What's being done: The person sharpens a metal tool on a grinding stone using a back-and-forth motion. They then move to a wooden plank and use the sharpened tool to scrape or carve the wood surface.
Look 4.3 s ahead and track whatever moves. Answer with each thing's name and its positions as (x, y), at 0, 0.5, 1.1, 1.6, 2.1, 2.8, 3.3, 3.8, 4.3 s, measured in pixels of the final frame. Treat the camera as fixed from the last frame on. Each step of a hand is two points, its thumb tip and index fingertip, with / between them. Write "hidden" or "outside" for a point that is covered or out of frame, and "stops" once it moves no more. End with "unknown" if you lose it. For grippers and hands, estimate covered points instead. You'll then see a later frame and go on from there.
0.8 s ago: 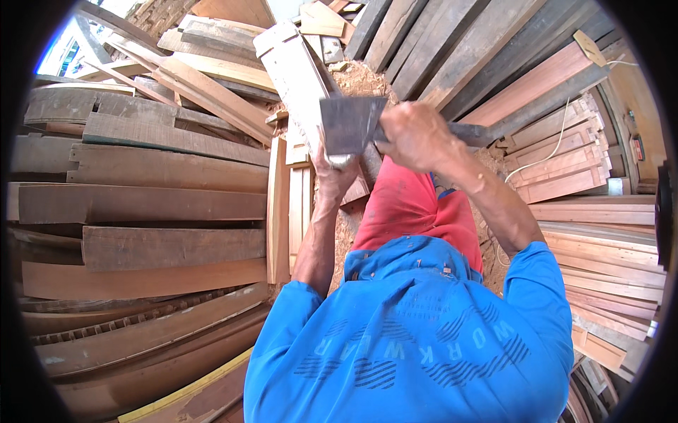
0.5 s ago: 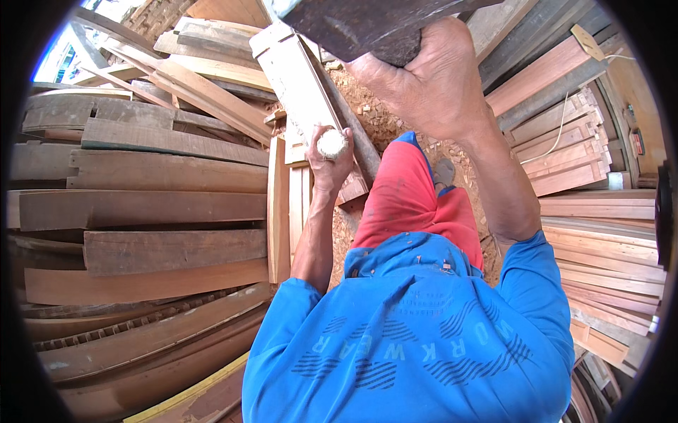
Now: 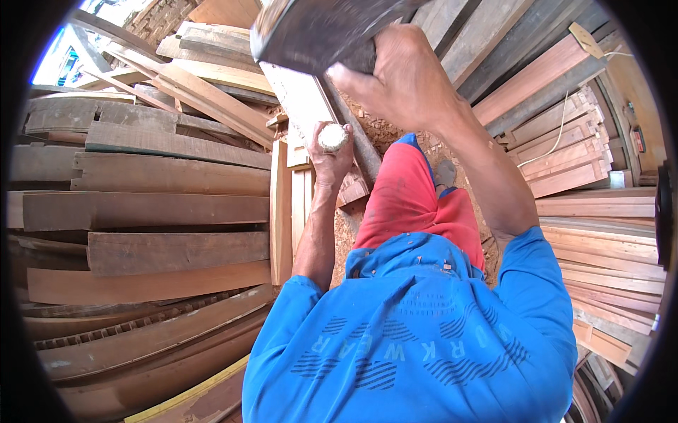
dark metal hatchet: (323, 29) (359, 61) (335, 123) (347, 102) (398, 68) (338, 51) (331, 27) (351, 80) (369, 61)
chisel with pale round handle: (332, 140) (331, 139) (335, 141) (339, 143) (323, 146) (337, 154) (331, 144) (328, 142) (322, 150)
left hand: (350, 127)/(339, 126) (349, 129)/(340, 128) (354, 135)/(342, 127) (355, 135)/(350, 125) (341, 132)/(332, 132) (352, 141)/(342, 137) (348, 134)/(338, 133) (347, 133)/(339, 130) (338, 136)/(328, 134)
right hand: (343, 84)/(349, 58) (378, 114)/(374, 88) (374, 141)/(377, 123) (375, 137)/(378, 114) (390, 129)/(386, 98) (351, 106)/(360, 84) (355, 75)/(357, 52) (379, 128)/(377, 106) (375, 120)/(379, 93)

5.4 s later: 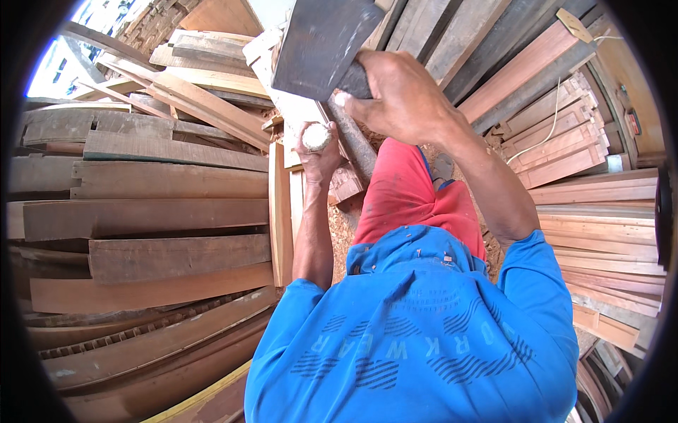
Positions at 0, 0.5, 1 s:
dark metal hatchet: (324, 45) (314, 64) (352, 81)
chisel with pale round handle: (316, 139) (330, 143) (328, 134)
left hand: (334, 126)/(323, 124) (344, 135)/(331, 128) (347, 130)/(341, 124)
right hand: (354, 104)/(356, 79) (343, 109)/(348, 87) (367, 133)/(364, 112)

